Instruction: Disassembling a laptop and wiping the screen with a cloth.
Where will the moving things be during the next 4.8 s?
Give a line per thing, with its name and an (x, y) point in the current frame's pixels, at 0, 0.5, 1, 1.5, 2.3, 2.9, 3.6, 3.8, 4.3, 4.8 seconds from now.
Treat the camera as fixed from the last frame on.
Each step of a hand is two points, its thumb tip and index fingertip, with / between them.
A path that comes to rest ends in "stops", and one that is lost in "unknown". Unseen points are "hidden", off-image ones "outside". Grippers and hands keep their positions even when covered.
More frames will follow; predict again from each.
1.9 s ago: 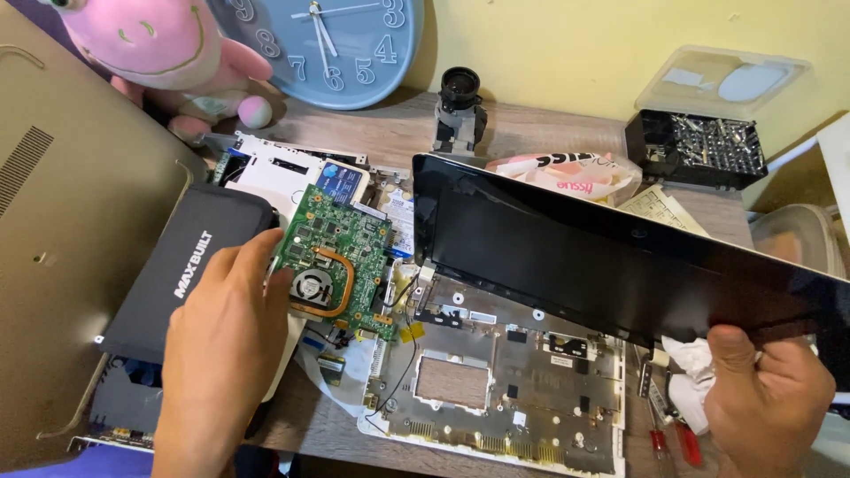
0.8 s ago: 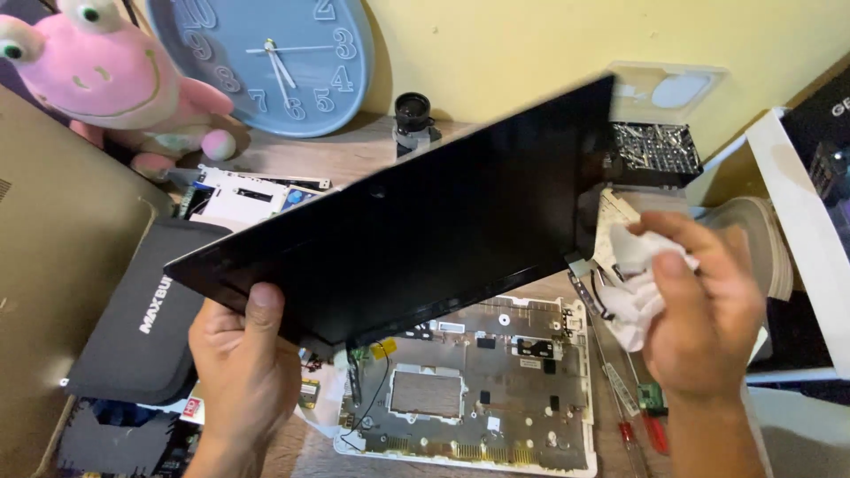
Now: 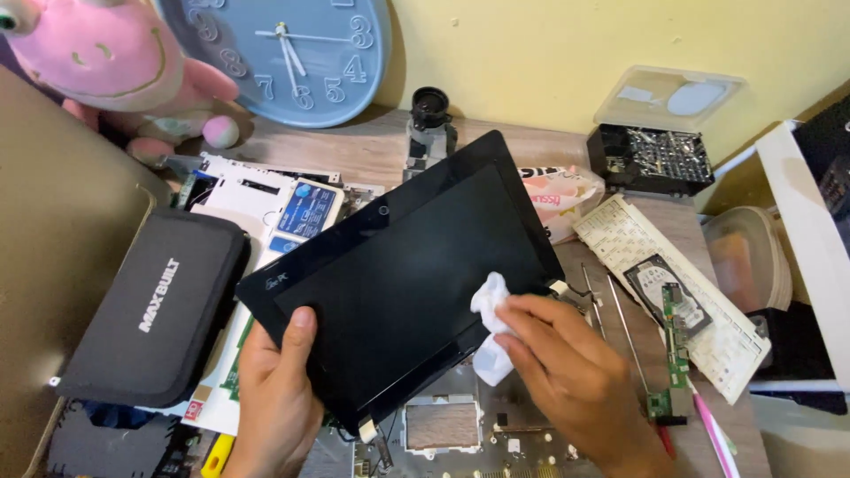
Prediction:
crumpled white wiping cloth: (491, 325) (369, 387) (365, 357) (368, 337) (456, 234) (400, 248) (339, 271) (306, 299) (480, 197) (329, 343)
left hand: (303, 312)/(313, 284) (313, 313)/(322, 284) (315, 313)/(317, 279) (319, 315)/(320, 282) (322, 318)/(319, 280) (321, 326)/(318, 290) (320, 333)/(318, 299) (321, 336)/(320, 303) (326, 331)/(326, 293) (341, 376)/(333, 321)
right hand: (505, 342)/(502, 310) (386, 404)/(375, 383) (379, 370)/(374, 351) (383, 344)/(365, 322) (446, 246)/(454, 248) (407, 272)/(397, 241) (357, 301)/(331, 258) (330, 309)/(302, 286) (482, 218)/(480, 173) (351, 355)/(320, 334)

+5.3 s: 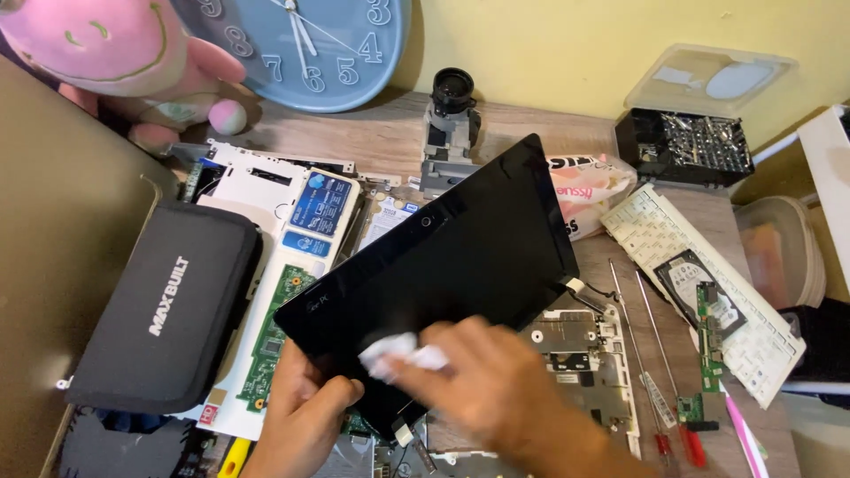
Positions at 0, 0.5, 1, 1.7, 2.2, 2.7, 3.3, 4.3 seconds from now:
crumpled white wiping cloth: (398, 355) (417, 283) (513, 281) (539, 318) (465, 399) (503, 394) hidden hidden
right hand: (412, 374)/(398, 340) (423, 307)/(422, 295) (513, 311)/(503, 295) (565, 345)/(554, 285) (477, 415)/(465, 361) (518, 398)/(496, 360) (518, 372)/(509, 348) (519, 363)/(522, 361)

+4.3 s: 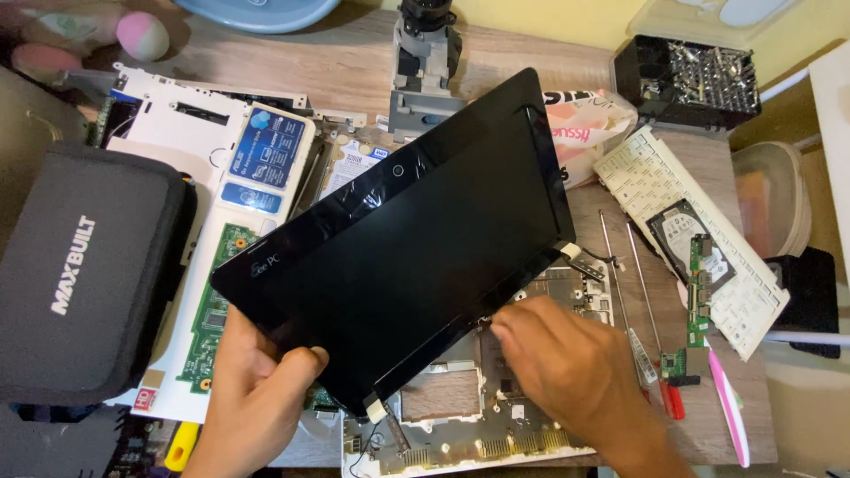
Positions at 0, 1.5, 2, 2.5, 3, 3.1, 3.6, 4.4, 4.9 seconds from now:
black laptop screen panel: (401, 246) (402, 246) (398, 246) (400, 244) (401, 243) (402, 247) (404, 248) (395, 249) (385, 229)
crumpled white wiping cloth: hidden hidden hidden hidden hidden hidden hidden (729, 375) (731, 326)
left hand: (318, 349)/(303, 291) (318, 348)/(298, 289) (319, 349)/(302, 289) (319, 346)/(300, 289) (319, 346)/(300, 286) (320, 348)/(303, 286) (322, 347)/(303, 295) (317, 352)/(301, 291) (300, 346)/(276, 273)
right hand: (499, 326)/(502, 323) (505, 313)/(506, 332) (584, 320)/(578, 313) (502, 324)/(493, 324) (497, 331)/(500, 327) (493, 331)/(509, 331) (489, 323)/(491, 324) (725, 307)/(730, 298) (745, 286)/(716, 255)

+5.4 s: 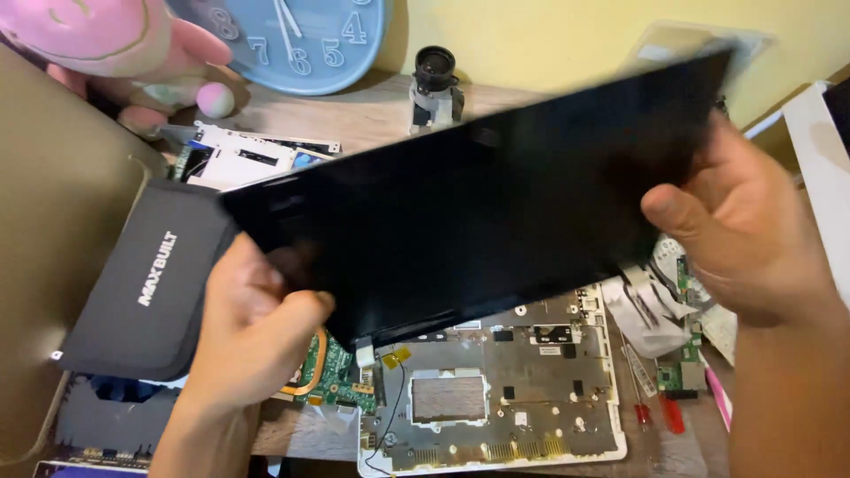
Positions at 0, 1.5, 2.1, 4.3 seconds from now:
black laptop screen panel: (471, 212) (569, 242) (534, 250) (493, 236)
green motherboard with fan: (323, 369) (273, 292) (248, 282) (259, 285)
left hand: (328, 297)/(326, 231) (301, 326)/(238, 223) (268, 293)/(222, 210) unknown
right hand: (658, 195)/(652, 126) (695, 249)/(711, 210) (656, 245)/(653, 235) (613, 243)/(598, 227)

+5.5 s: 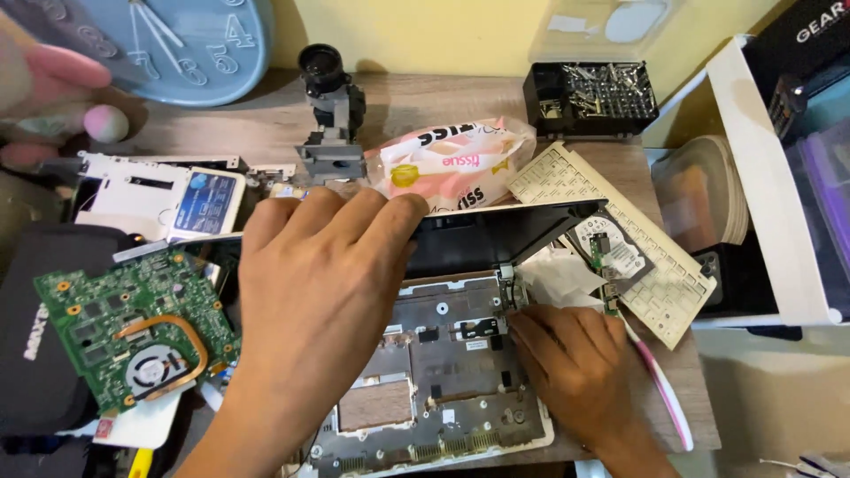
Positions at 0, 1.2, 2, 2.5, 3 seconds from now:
right hand: (517, 329)/(512, 316) (530, 335)/(515, 326) (528, 344)/(523, 314) stops

